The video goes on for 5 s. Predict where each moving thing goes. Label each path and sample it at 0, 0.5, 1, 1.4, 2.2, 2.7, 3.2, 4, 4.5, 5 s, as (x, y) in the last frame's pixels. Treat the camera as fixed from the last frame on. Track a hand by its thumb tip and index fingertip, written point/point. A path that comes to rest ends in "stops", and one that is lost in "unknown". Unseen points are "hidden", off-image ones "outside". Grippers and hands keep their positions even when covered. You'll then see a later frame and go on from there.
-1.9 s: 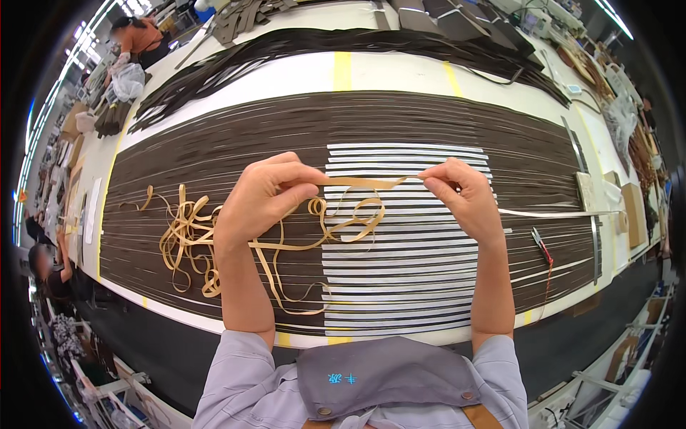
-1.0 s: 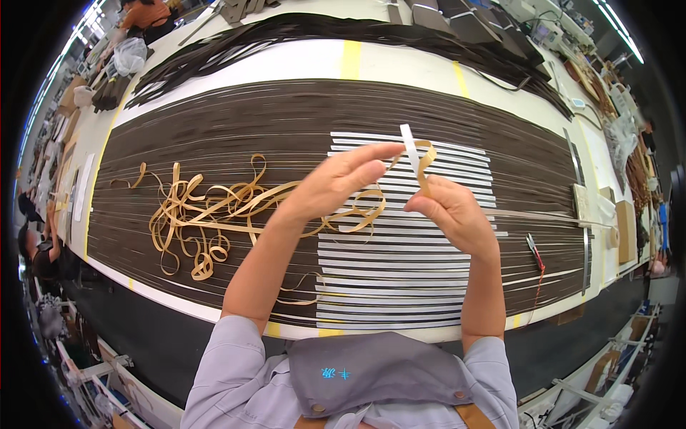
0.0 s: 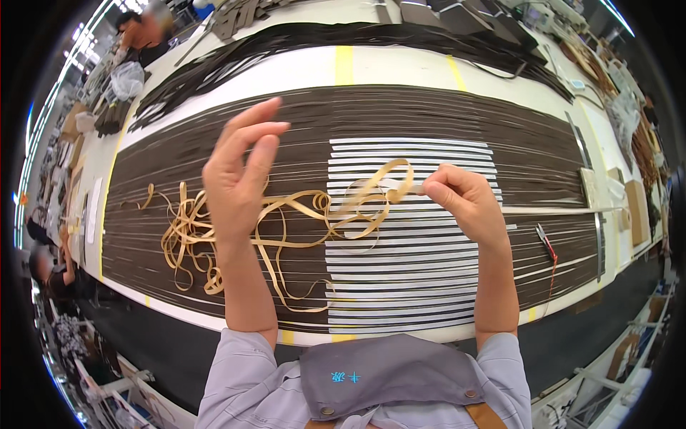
white adhesive tape strip: (402, 190) (395, 189) (396, 186) (403, 204) (435, 183) (403, 192) (391, 211) (369, 244) (381, 169) (349, 126)
tangled tan backing paper: (204, 231) (204, 231) (204, 231) (204, 231) (172, 254) (190, 249) (204, 223) (210, 232) stops
left hand: (272, 137)/(284, 125) (383, 209)/(383, 203) (388, 185)/(396, 188) (411, 192)/(406, 209) (427, 192)/(422, 203) (385, 199)/(381, 200) (281, 219)/(279, 225) (360, 251)/(349, 253) (354, 158)/(352, 159) (329, 134)/(330, 134)
right hand: (427, 186)/(423, 192) (428, 185)/(426, 188) (432, 179)/(426, 186) (408, 213)/(409, 195) (447, 191)/(452, 189) unknown

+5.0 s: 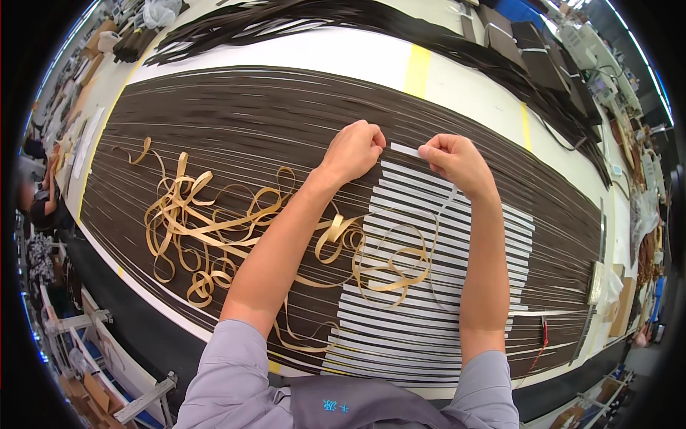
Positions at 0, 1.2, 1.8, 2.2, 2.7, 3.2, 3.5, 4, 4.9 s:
white adhesive tape strip: (405, 149) (399, 160) (422, 167) (420, 168) (422, 169) (450, 172) (436, 160) (433, 154) (431, 146)
left hand: (377, 148)/(378, 147) (384, 149)/(376, 148) (384, 153)/(374, 147) (383, 154)/(373, 148) (386, 154)/(375, 148) (401, 154)/(396, 149) (394, 147)/(392, 139) (394, 142)/(394, 135) (439, 193)/(444, 187)
right hand: (419, 150)/(425, 160) (410, 159)/(417, 169) (452, 175)/(460, 181) (454, 176)/(462, 182) (454, 177)/(465, 183) (474, 175)/(487, 180) (468, 165)/(484, 168) (469, 163)/(482, 162) (466, 155)/(481, 143)

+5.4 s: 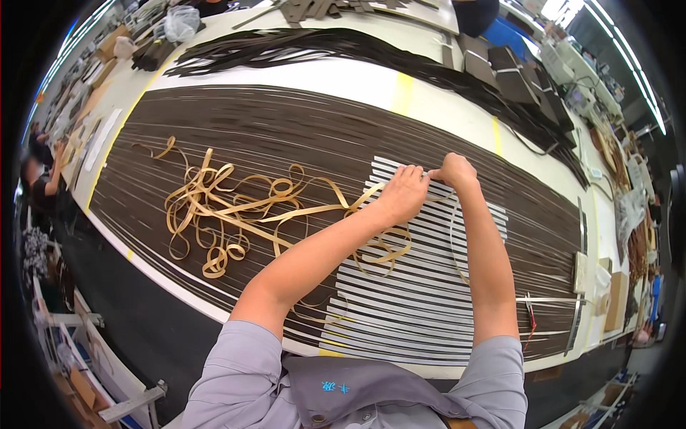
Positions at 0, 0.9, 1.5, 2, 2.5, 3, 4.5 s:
white adhesive tape strip: (427, 174) (434, 183) (446, 194) (446, 194) (445, 195) (434, 192) (483, 209)
left hand: (415, 192)/(423, 180) (416, 195)/(423, 184) (414, 198)/(422, 184) (415, 197)/(422, 185) (414, 195)/(423, 183) (452, 208)/(459, 200) (466, 210)/(471, 205)
right hand: (428, 176)/(445, 174) (446, 183)/(459, 189) (471, 196)/(481, 202) (470, 195)/(481, 202) (469, 196)/(480, 202) (467, 195)/(478, 200) (525, 218)/(532, 223)

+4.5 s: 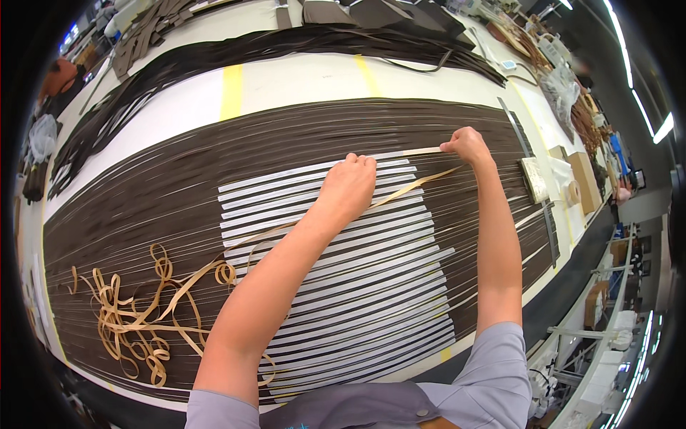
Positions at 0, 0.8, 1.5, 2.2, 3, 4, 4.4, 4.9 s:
white adhesive tape strip: (394, 154) (396, 153) (404, 147) (400, 140) (400, 140) (400, 140) (400, 140) (443, 146)
red-handled thread snips: (494, 263) (494, 263) (494, 263) (494, 263) (513, 250) (412, 163) (424, 215) (433, 262)
left hand: (361, 181)/(365, 171) (354, 182)/(360, 173) (391, 173)/(398, 165) (214, 207)/(223, 181) (197, 212)/(201, 187) (198, 212)/(202, 186) (199, 211)/(203, 185) (253, 259)/(251, 223)
right hand: (443, 149)/(454, 151) (450, 147)/(459, 148) (448, 147)/(457, 142) (511, 188)/(517, 189) (517, 234)/(512, 234) (409, 163)/(419, 167) (423, 218)/(434, 218) (452, 169)/(468, 159)

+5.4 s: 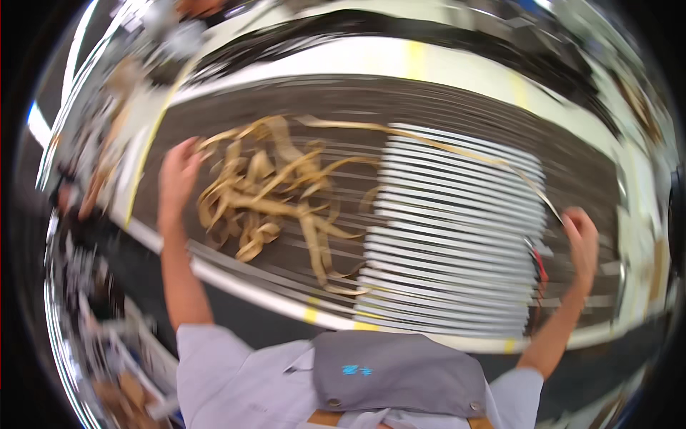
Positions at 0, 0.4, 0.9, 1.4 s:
white adhesive tape strip: (549, 204) (527, 187) (507, 190) (504, 198)
tangled tan backing paper: (252, 195) (251, 190) (258, 182) (265, 183)
left hand: (203, 156)/(198, 143) (199, 221)/(198, 218) (364, 194)/(374, 185) (491, 200)/(498, 185)
right hand: (566, 219)/(565, 218) (538, 197)/(537, 196) (522, 199)/(514, 188) (518, 206)/(521, 192)

